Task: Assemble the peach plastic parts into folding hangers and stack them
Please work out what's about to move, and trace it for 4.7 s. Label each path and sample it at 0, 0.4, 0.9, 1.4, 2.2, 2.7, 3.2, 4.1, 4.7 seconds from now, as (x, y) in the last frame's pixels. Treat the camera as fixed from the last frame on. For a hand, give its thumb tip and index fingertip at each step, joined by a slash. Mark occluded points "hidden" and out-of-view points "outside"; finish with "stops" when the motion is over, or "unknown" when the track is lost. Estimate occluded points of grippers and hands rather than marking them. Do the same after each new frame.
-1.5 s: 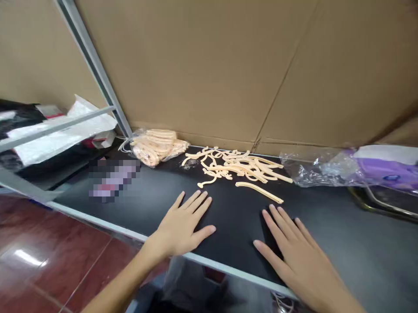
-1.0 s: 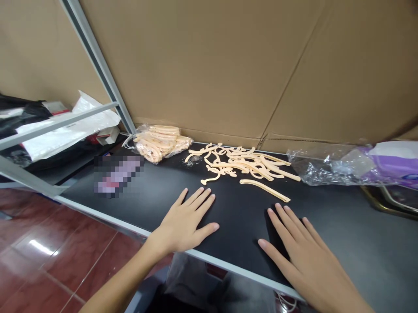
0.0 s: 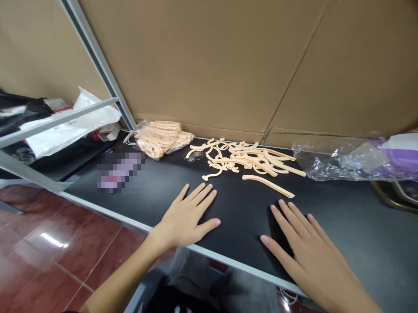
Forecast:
peach plastic hanger hook: (219, 172) (219, 172) (219, 172) (219, 172) (219, 172) (219, 172) (223, 169) (222, 158) (222, 155)
right hand: (264, 240)/(271, 208) (265, 240)/(270, 209) (265, 241)/(271, 209) (281, 258)/(263, 240) (269, 236)/(272, 212) (259, 174)/(258, 174) (262, 179)/(258, 181) (262, 174)/(256, 172) (257, 178)/(254, 176)

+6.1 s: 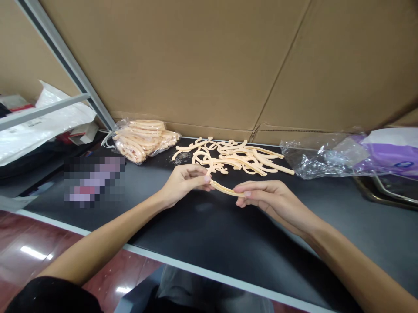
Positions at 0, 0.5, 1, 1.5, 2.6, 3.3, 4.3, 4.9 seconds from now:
peach plastic hanger hook: (210, 163) (208, 163) (209, 162) (210, 164) (210, 164) (215, 166) stops
left hand: (214, 180)/(209, 179) (212, 178)/(209, 177) (214, 178)/(210, 177) (214, 181)/(210, 178) (214, 180)/(210, 178) (216, 182)/(213, 183) (219, 182)/(213, 187) (219, 183)/(212, 190)
right hand: (242, 193)/(235, 192) (238, 192)/(232, 182) (237, 193)/(231, 184) (238, 191)/(232, 185) (238, 190)/(235, 187) (231, 196)/(227, 194) (234, 193)/(228, 194) (232, 197)/(228, 198)

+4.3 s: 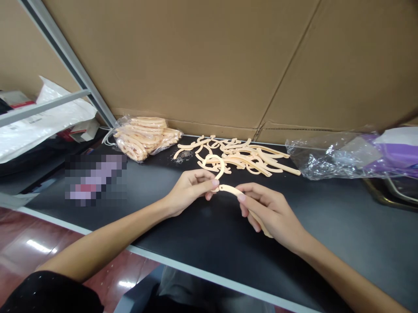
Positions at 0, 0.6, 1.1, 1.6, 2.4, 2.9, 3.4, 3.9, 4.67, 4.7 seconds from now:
peach plastic hanger hook: (222, 167) (220, 168) (221, 165) (227, 164) (230, 165) (232, 166) (237, 169) (243, 175) (240, 172) (239, 172)
peach plastic hanger arm: (246, 201) (244, 199) (247, 200) (255, 188) (254, 197) (252, 197) (261, 220) (247, 215) (244, 204) (244, 204)
left hand: (223, 183)/(216, 188) (223, 184)/(215, 190) (225, 181)/(216, 186) (240, 178)/(231, 189) (228, 181)/(221, 195) (228, 182)/(221, 196) (231, 187)/(223, 199) (232, 193)/(225, 203) (230, 190)/(224, 200) (230, 190)/(224, 199)
right hand: (238, 194)/(232, 195) (235, 198)/(231, 199) (235, 197)/(230, 197) (246, 184)/(241, 188) (240, 195)/(237, 190) (243, 196)/(240, 206) (237, 205)/(253, 221) (240, 213)/(254, 229) (240, 202)/(240, 204) (239, 203)/(239, 203)

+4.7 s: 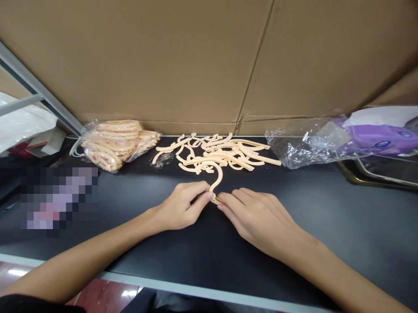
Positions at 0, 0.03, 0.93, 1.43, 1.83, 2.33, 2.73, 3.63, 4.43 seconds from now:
peach plastic hanger hook: (219, 173) (219, 173) (215, 170) (214, 169) (216, 171) (222, 177) (216, 181) (216, 173) (215, 173)
peach plastic hanger arm: (227, 206) (227, 206) (247, 190) (252, 187) (250, 188) (253, 191) (242, 204) (243, 195) (249, 230)
left hand: (211, 194)/(207, 204) (211, 194)/(207, 204) (211, 191)/(206, 204) (209, 190)/(207, 203) (210, 191)/(207, 203) (209, 196)/(211, 204) (208, 196)/(214, 198) (210, 192)/(208, 203) (211, 193)/(209, 204)
right hand: (223, 205)/(224, 205) (222, 206)/(223, 205) (227, 199)/(224, 198) (229, 196)/(224, 193) (227, 197)/(221, 193) (229, 199)/(223, 196) (225, 202)/(217, 207) (227, 195)/(219, 197) (218, 205)/(234, 225)

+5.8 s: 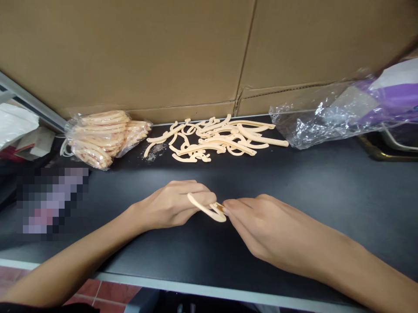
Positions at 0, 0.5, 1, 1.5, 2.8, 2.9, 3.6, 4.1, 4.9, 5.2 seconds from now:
peach plastic hanger hook: (212, 214) (203, 192) (208, 193) (211, 198) (222, 166) (214, 158) (195, 149) (186, 146) (158, 123) (148, 115)
peach plastic hanger arm: (227, 210) (226, 205) (226, 208) (226, 211) (249, 206) (242, 195) (233, 183) (228, 182) (201, 160) (188, 161)
left hand: (205, 206)/(211, 209) (205, 199)/(210, 207) (204, 201)/(210, 208) (204, 205)/(215, 208) (209, 191)/(210, 202) (205, 182)/(207, 192) (197, 169)/(198, 174) (192, 165)/(194, 167) (164, 144)/(170, 149) (152, 138)/(160, 141)
right hand: (245, 218)/(239, 231) (242, 213)/(243, 224) (242, 213)/(245, 229) (242, 216)/(243, 229) (230, 193)/(226, 202) (236, 196)/(228, 192) (233, 183)/(227, 181) (223, 184)/(219, 182) (242, 155)/(233, 155) (208, 170)/(205, 167)

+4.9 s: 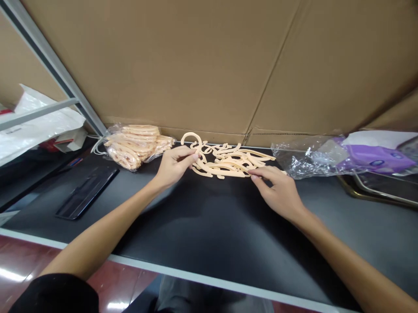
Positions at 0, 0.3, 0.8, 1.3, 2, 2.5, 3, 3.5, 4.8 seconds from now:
peach plastic hanger hook: (199, 141) (193, 135) (194, 139) (202, 147) (200, 144) (191, 135) (207, 154) (204, 158) (214, 172)
peach plastic hanger arm: (225, 172) (216, 171) (216, 173) (224, 183) (222, 170) (209, 164) (226, 164) (223, 166) (211, 192)
peach plastic hook with curved stem: (210, 173) (210, 173) (225, 188) (243, 187) (248, 185) stops
peach plastic hanger arm: hidden hidden hidden hidden hidden (251, 166) (251, 161) (242, 180) (237, 201)
left hand: (201, 156)/(202, 161) (193, 151)/(195, 154) (194, 153)/(197, 156) (201, 161)/(203, 164) (202, 161)/(201, 161) (191, 155)/(187, 160) (216, 168)/(211, 175) (214, 169)/(209, 174) (229, 185)/(228, 186)
right hand: (254, 175)/(246, 174) (225, 183)/(220, 181) (232, 190)/(235, 193) (249, 185)/(243, 182) (254, 180)/(246, 177) (251, 175)/(249, 171) (265, 168)/(258, 171) (254, 178)/(257, 190) (233, 199)/(227, 198)

